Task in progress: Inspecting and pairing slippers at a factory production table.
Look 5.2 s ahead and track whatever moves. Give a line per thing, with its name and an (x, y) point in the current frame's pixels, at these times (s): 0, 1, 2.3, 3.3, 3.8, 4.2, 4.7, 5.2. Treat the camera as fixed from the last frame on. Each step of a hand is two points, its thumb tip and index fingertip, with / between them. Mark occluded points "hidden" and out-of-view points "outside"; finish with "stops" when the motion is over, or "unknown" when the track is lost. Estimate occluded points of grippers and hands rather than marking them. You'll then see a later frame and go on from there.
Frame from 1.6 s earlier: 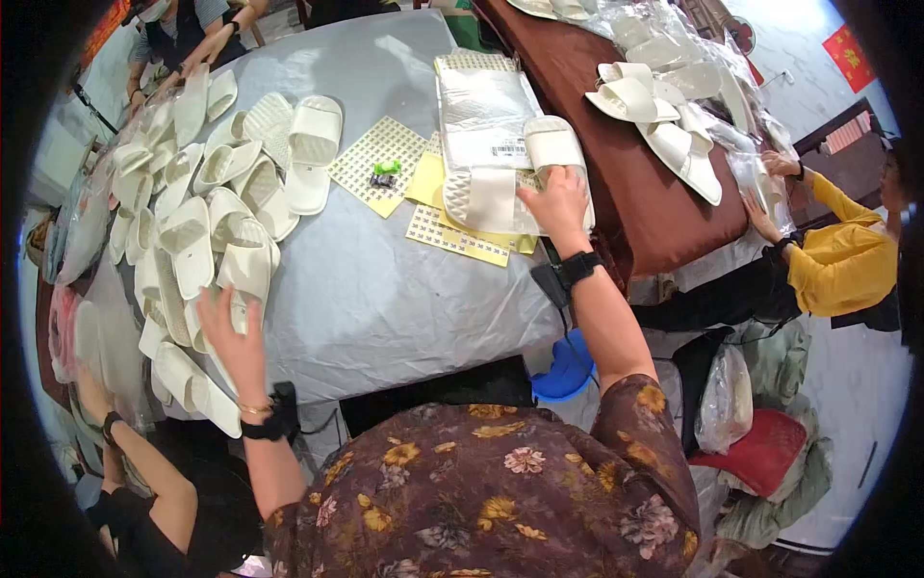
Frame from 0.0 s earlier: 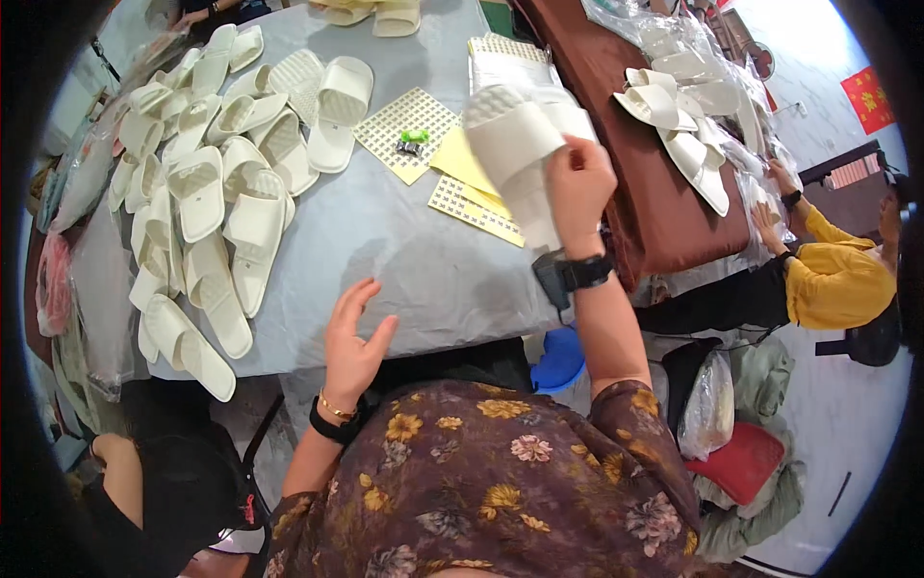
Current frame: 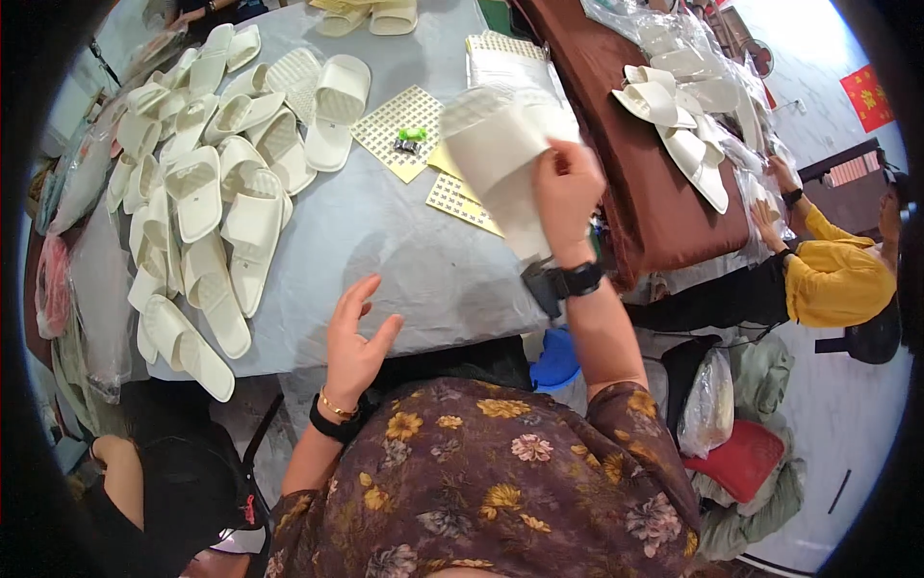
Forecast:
pair of white slippers: (508, 162) (393, 251) (388, 249) stops
left hand: (393, 318)/(379, 282) (440, 318)/(447, 287) (440, 301)/(441, 284) stops
right hand: (548, 152)/(548, 142) (515, 210)/(516, 209) (454, 266)/(456, 264) (449, 254)/(451, 246) (461, 276)/(460, 272) stops

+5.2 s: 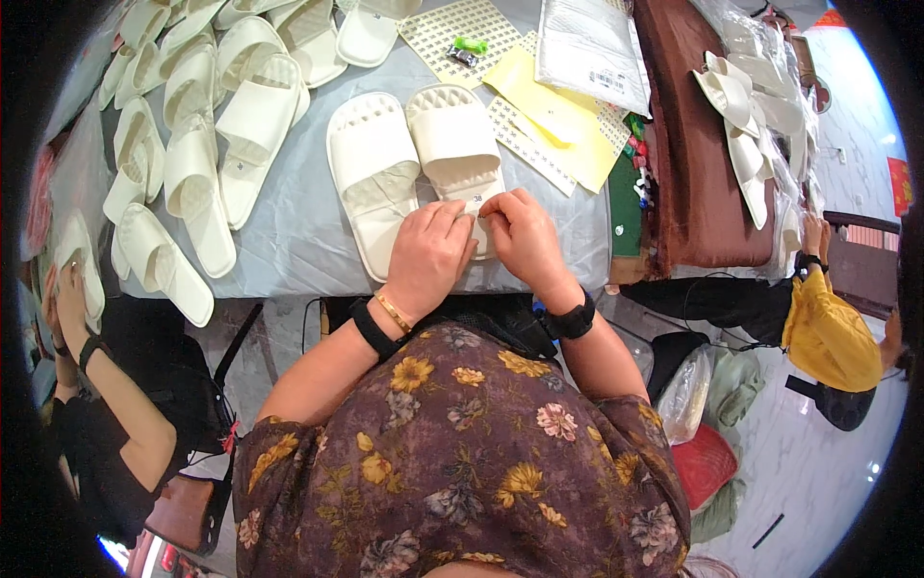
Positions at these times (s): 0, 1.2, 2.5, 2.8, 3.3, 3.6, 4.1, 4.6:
pair of white slippers: (413, 169) (414, 170) (420, 175) (421, 175) (417, 169) (418, 168) (226, 101) (261, 91)
left hand: (469, 242)/(469, 219) (469, 242)/(469, 219) (465, 243)/(467, 219) (465, 244)/(467, 220) (422, 229)/(413, 202) (467, 198)/(434, 166) (248, 104)/(227, 112) (254, 168)/(238, 142)
right hand: (493, 215)/(490, 212) (489, 213)/(493, 208) (563, 131)/(563, 133) (561, 130)/(567, 121) (574, 138)/(577, 127) (512, 199)/(509, 189) (517, 199)/(515, 185) (750, 182)/(764, 184)

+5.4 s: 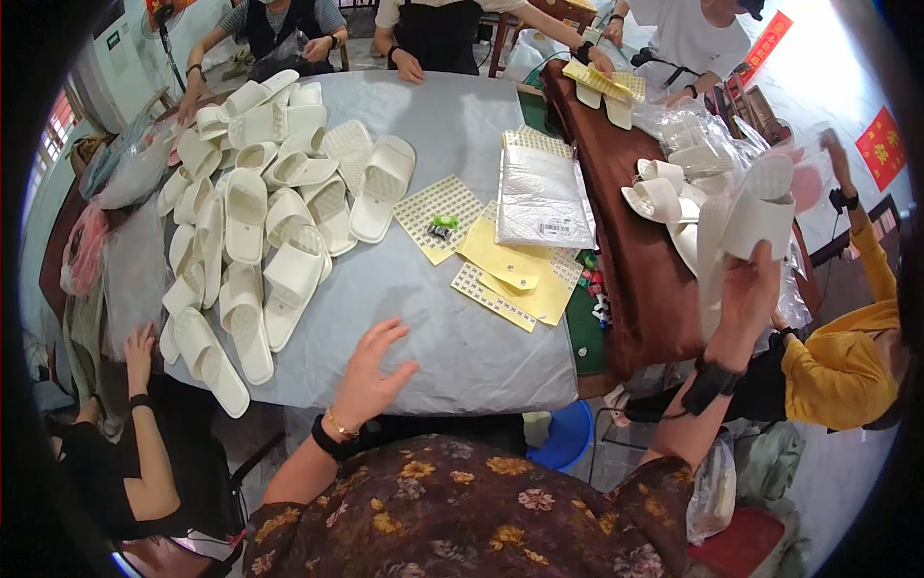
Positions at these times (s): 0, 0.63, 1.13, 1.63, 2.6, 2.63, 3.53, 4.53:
pair of white slippers: (748, 238) (400, 338) (405, 354) (410, 332) stops
left hand: (409, 364)/(402, 331) (374, 350)/(370, 324) (356, 358)/(358, 340) (377, 347)/(355, 313) (450, 392)/(447, 357) stops
right hand: (768, 243)/(766, 222) (439, 370)/(429, 359) (459, 338)/(466, 319) (480, 340)/(482, 329) (485, 343)/(488, 343) (496, 336)/(499, 336) (551, 286)/(554, 286) (482, 333)/(483, 332)

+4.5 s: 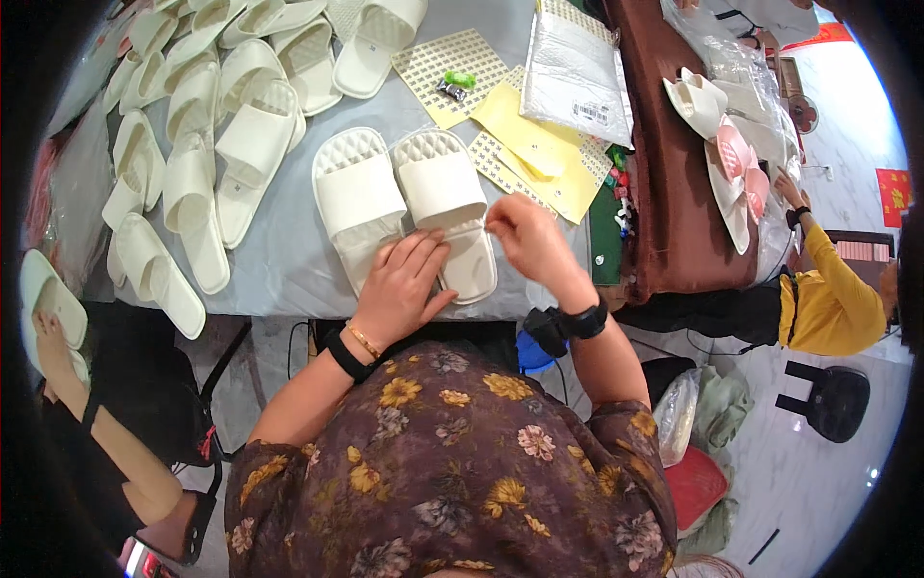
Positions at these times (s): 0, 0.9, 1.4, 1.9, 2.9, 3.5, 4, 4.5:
pair of white slippers: (403, 208) (402, 207) (401, 209) (406, 212) (234, 115) (235, 105) stops
pair of white slippers: hidden (757, 186) (757, 186) (757, 186) (765, 213) (741, 210) (733, 200) (560, 282)
left hand: (450, 293)/(446, 248) (452, 292)/(446, 247) (448, 289)/(445, 247) (449, 255)/(426, 214) (225, 151)/(208, 123) (292, 235)/(285, 204) (306, 252)/(299, 221) (431, 299)/(393, 221)
right hand: (494, 223)/(495, 221) (467, 240)/(470, 228) (464, 230)/(471, 222) (493, 237)/(494, 236) (718, 202)/(739, 205) (697, 195)/(721, 185) (714, 186)/(712, 177) (487, 251)/(481, 186)

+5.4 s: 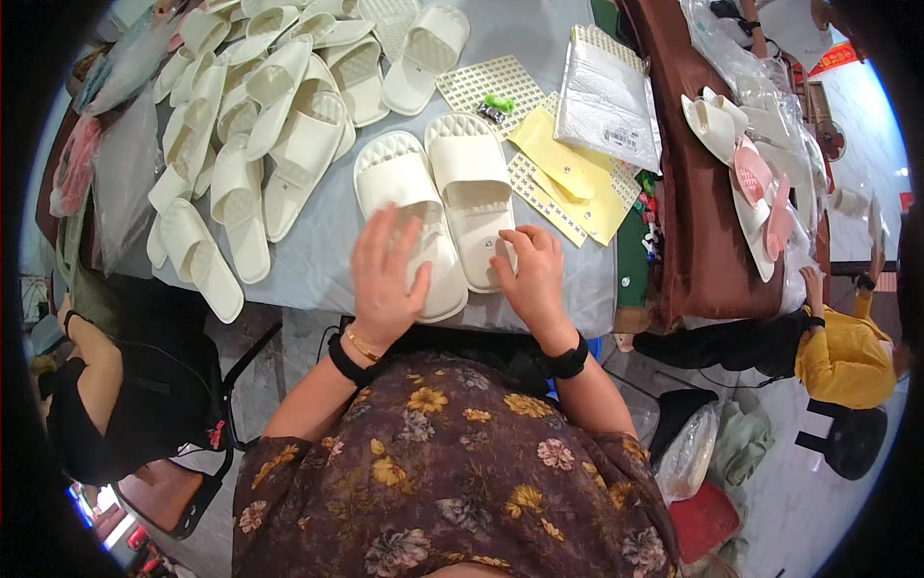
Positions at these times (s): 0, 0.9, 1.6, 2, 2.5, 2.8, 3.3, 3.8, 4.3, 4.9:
left hand: (423, 265)/(413, 221) (474, 281)/(470, 246) (473, 281)/(470, 243) unknown
right hand: (496, 263)/(508, 232) (490, 244)/(493, 243) (608, 212)/(610, 214) (604, 215)/(608, 210) (592, 214)/(594, 212) (594, 214)/(598, 214) (500, 226)/(503, 227) (488, 219)/(492, 220) (487, 223)/(490, 223) (488, 221)/(493, 209)

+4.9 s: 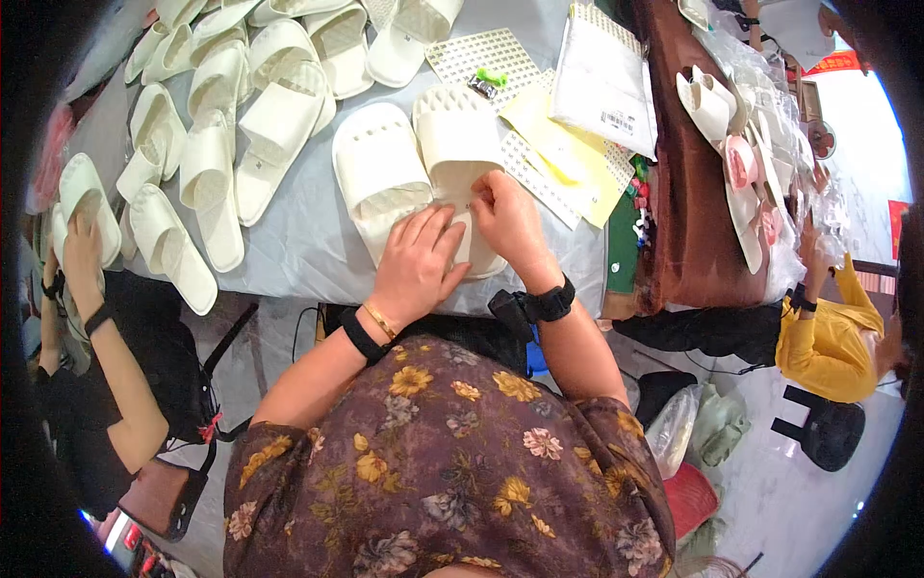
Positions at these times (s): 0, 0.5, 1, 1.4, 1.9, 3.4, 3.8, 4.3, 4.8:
pair of white slippers: (422, 178) (423, 179) (423, 180) (368, 156) (252, 95) (268, 82) stops
pair of pink slippers: (752, 185) (752, 185) (752, 185) (752, 185) (752, 185) (710, 243) (696, 249) (550, 208) (411, 205)
left hand: (462, 265)/(459, 225) (459, 261)/(455, 224) (461, 214)/(436, 164) (394, 211)/(356, 164) (210, 108)/(203, 91) (369, 260)/(372, 239) (373, 257)/(376, 236) (462, 341)/(451, 250) (380, 205)/(346, 155)
right hand: (475, 200)/(481, 189) (471, 201)/(479, 192) (491, 215)/(494, 207) (499, 213)/(500, 205) (676, 189)/(678, 183) (734, 250)/(751, 229) (708, 267)/(705, 253) (583, 267)/(566, 214) (459, 243)/(451, 217)

